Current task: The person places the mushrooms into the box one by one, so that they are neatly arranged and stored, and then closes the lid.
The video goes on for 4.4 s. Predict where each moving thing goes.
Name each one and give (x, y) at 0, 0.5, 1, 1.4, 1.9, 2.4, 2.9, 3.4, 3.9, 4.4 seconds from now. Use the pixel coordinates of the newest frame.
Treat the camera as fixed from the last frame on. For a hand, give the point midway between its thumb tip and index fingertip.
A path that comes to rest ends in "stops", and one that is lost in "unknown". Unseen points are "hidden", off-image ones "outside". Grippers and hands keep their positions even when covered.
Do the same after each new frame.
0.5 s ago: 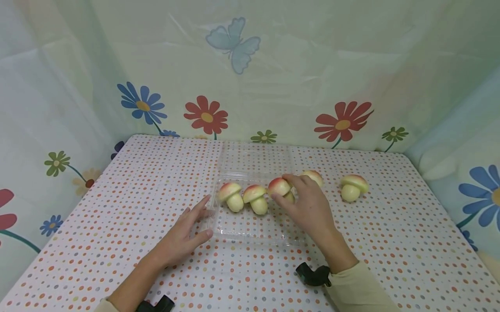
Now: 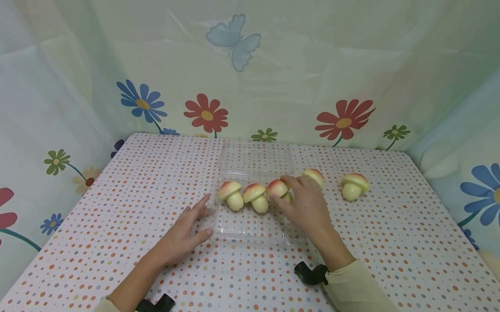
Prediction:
right hand: (287, 187) (289, 189) (290, 190) (292, 185) (306, 176) (324, 174) (326, 174) (323, 174) (325, 175) (327, 175)

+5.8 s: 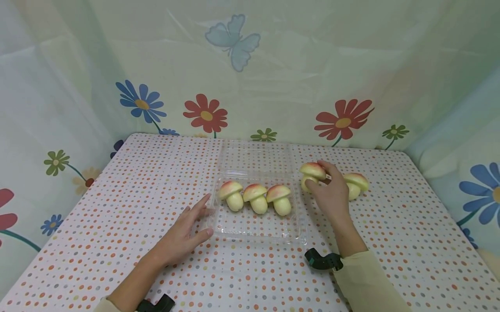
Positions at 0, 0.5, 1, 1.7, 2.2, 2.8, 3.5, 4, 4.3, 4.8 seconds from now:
red-capped toy mushroom: (312, 176) (308, 174) (307, 171) (299, 171) (291, 173) (274, 181) (260, 191) (246, 203) (244, 205) (242, 210)
right hand: (325, 171) (322, 169) (319, 168) (311, 168) (302, 171) (286, 179) (272, 187) (257, 200) (255, 203) (251, 208)

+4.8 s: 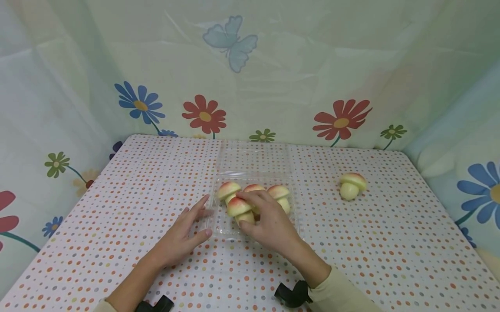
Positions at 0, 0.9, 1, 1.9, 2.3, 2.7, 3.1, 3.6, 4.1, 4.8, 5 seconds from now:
red-capped toy mushroom: (241, 211) (242, 221) stops
right hand: (250, 208) (250, 217) (250, 217) (257, 210) (269, 196) (280, 186) (290, 179) (303, 173) (321, 166) (347, 160) (356, 157)

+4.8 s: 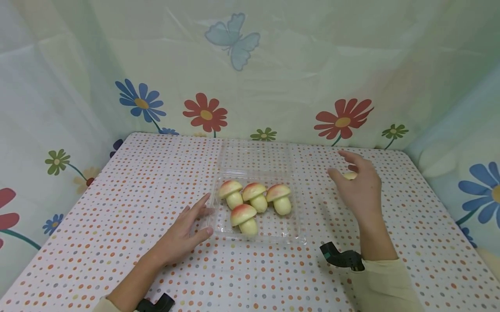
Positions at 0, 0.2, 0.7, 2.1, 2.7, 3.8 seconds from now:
right hand: (348, 159) (357, 157) (368, 166) (365, 177) (366, 175) (361, 167)

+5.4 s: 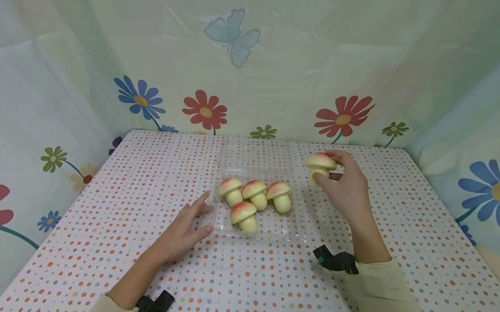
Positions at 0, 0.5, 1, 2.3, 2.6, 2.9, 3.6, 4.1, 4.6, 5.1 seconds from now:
red-capped toy mushroom: (320, 167) (310, 170) (296, 176) (273, 200) (270, 210) (269, 214) (268, 217) stops
right hand: (332, 163) (319, 167) (305, 175) (281, 198) (277, 208) (275, 215) (276, 218) (276, 217) (279, 214) (281, 202)

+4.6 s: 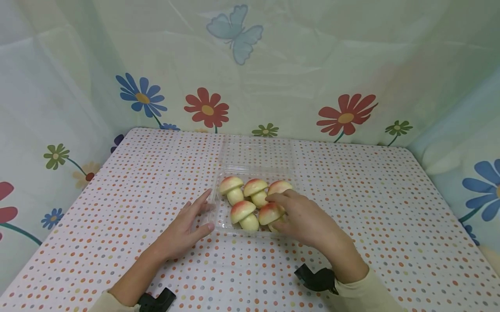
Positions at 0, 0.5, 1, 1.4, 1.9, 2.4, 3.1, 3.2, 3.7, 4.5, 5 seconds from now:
clear plastic box with hinged lid: (258, 189) (258, 189) (258, 189) (258, 189) (258, 189) (258, 189) (258, 184) (259, 184) (259, 177) (259, 193) (258, 200)
right hand: (281, 213) (282, 201) (291, 176) (301, 167) (314, 166) (307, 169) (308, 167) (308, 167) (308, 169) (308, 172) (309, 173)

